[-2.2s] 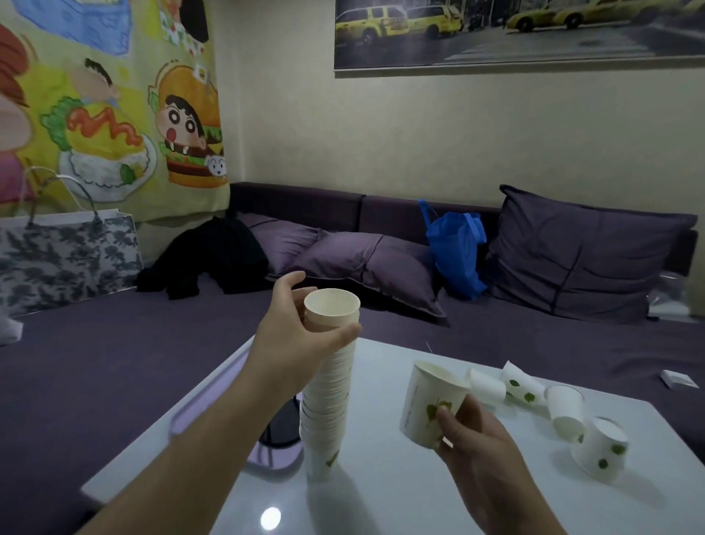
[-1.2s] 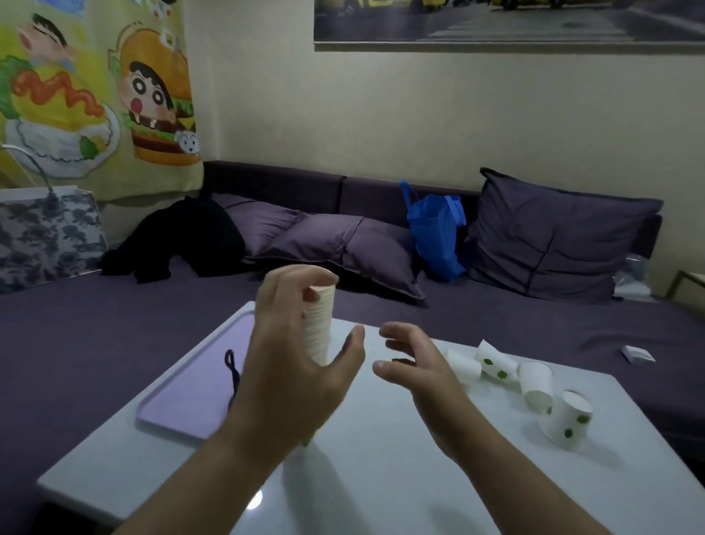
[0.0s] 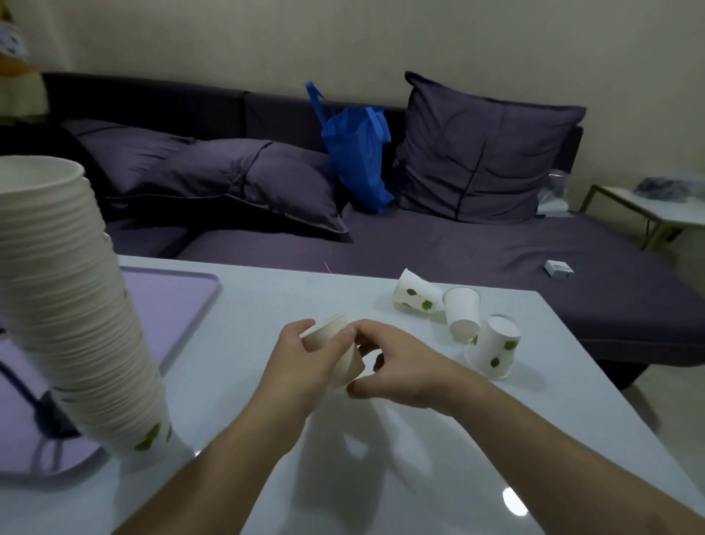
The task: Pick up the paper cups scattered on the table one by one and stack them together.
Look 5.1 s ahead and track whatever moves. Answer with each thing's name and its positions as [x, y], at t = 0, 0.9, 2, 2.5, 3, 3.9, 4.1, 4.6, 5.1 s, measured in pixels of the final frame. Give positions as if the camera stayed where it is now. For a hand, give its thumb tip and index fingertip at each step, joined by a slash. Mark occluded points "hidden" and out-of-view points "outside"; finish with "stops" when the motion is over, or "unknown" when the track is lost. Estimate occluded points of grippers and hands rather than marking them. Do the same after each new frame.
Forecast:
white leaf-print paper cup: [334, 347] [301, 357] outside outside hidden hidden hidden hidden hidden
white leaf-print paper cup: [418, 292] [360, 315] outside outside outside hidden hidden hidden hidden
white leaf-print paper cup: [495, 345] [495, 345] [495, 345] [495, 345] [495, 345] [498, 336] [506, 363] [438, 360] [376, 349]
left hand: [359, 320]/[315, 311] [324, 339]/[285, 317] outside [38, 232]/outside outside [408, 360]/[411, 343] [419, 370]/[421, 351] [420, 328]/[418, 336] [404, 365]/[374, 326]
right hand: [351, 387]/[336, 344] [360, 337]/[368, 302] [69, 223]/[151, 108] outside [27, 257]/[122, 157] [487, 347]/[498, 321] [504, 349]/[520, 329] [441, 329]/[421, 344] [444, 308]/[470, 277]

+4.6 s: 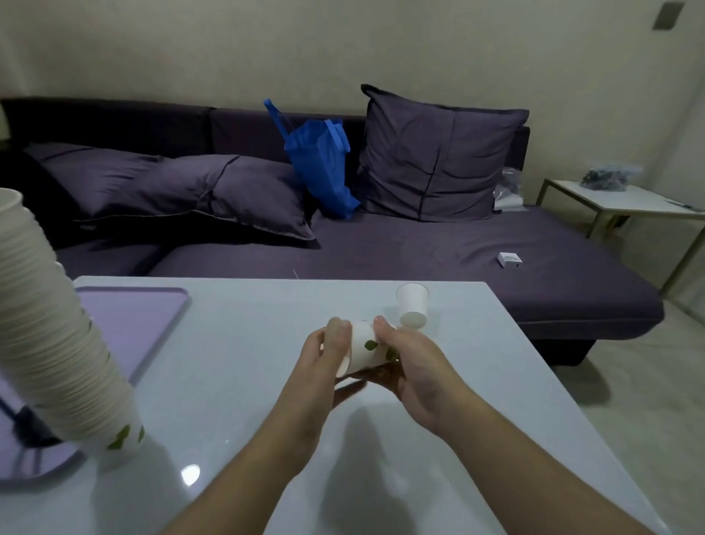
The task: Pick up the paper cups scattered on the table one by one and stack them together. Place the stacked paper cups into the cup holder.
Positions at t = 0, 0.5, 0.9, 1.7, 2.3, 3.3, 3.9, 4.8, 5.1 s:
tall stack of paper cups: [53, 336] [53, 336] [53, 336] [53, 336] [53, 336] [23, 315] [236, 254] [246, 267] [246, 267]
black wire cup holder: [31, 425] [31, 425] [31, 425] [31, 425] [31, 425] [31, 425] [31, 425] [31, 425] [40, 398]
white leaf-print paper cup: [366, 346] [317, 342] [293, 346] hidden outside hidden hidden hidden hidden
white leaf-print paper cup: [413, 304] [413, 304] [360, 322] [40, 201] outside hidden hidden hidden hidden
left hand: [349, 320]/[355, 328] [347, 355]/[321, 322] [326, 354]/[302, 324] outside outside [56, 443]/[52, 351] [232, 349]/[238, 284] outside outside
right hand: [376, 321]/[363, 336] [394, 303]/[417, 274] [346, 324]/[366, 303] [58, 218]/[105, 141] outside [59, 391]/[63, 347] [237, 331]/[249, 279] [97, 420]/[121, 379] [41, 453]/[75, 389]

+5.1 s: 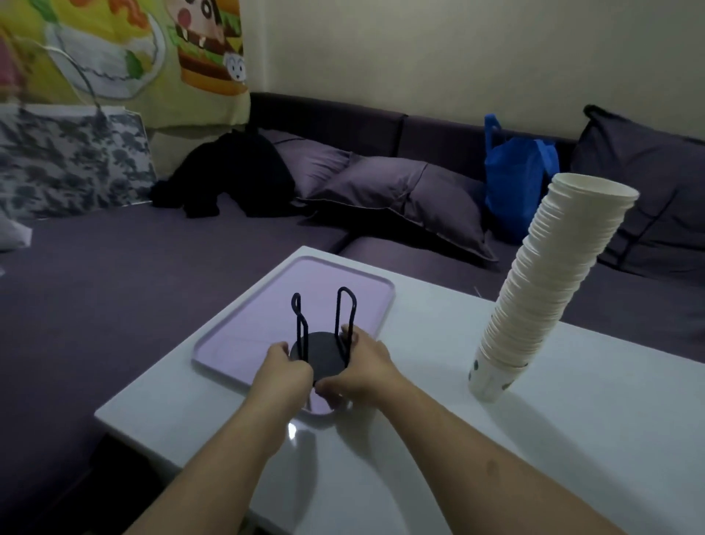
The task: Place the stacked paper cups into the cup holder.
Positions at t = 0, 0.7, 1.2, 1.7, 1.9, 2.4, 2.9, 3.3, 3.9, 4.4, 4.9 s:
tall stack of paper cups: [545, 287] [545, 287] [545, 287] [545, 287] [546, 287] [549, 277] [626, 277] [657, 226] [568, 237] [504, 276] [477, 317]
black wire cup holder: [322, 347] [420, 395] [445, 419] [447, 427] stops
left hand: [298, 382]/[288, 349] [409, 418]/[380, 370] [413, 452]/[413, 415] [431, 311]/[442, 255] [585, 248]/[637, 145] [479, 174]/[485, 195] [429, 309]/[435, 305] [490, 407]/[453, 294] [508, 412]/[483, 343] [480, 419]/[454, 351] [481, 408]/[467, 348]
right hand: [318, 394]/[335, 348] [406, 450]/[423, 395] [447, 474]/[451, 396] [507, 404]/[531, 360] [490, 388]/[503, 357] [554, 380]/[572, 333] outside outside [650, 124]/[685, 51] [541, 209]/[567, 139] [497, 266]/[516, 175]

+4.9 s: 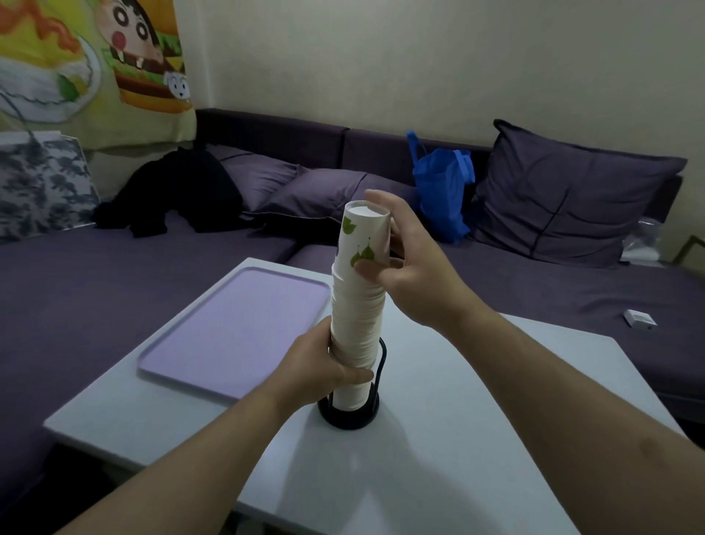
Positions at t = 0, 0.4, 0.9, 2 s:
tall stack of paper cups: [358, 307] [360, 307] [360, 309] [304, 256]
black wire cup holder: [350, 404] [350, 404] [352, 404] [293, 359]
left hand: [369, 377]/[361, 332] [373, 379]/[363, 333] [350, 417]/[329, 352] [286, 383]/[280, 331]
right hand: [359, 268]/[367, 200] [359, 266]/[370, 209] [374, 359]/[381, 288] [292, 383]/[295, 334]

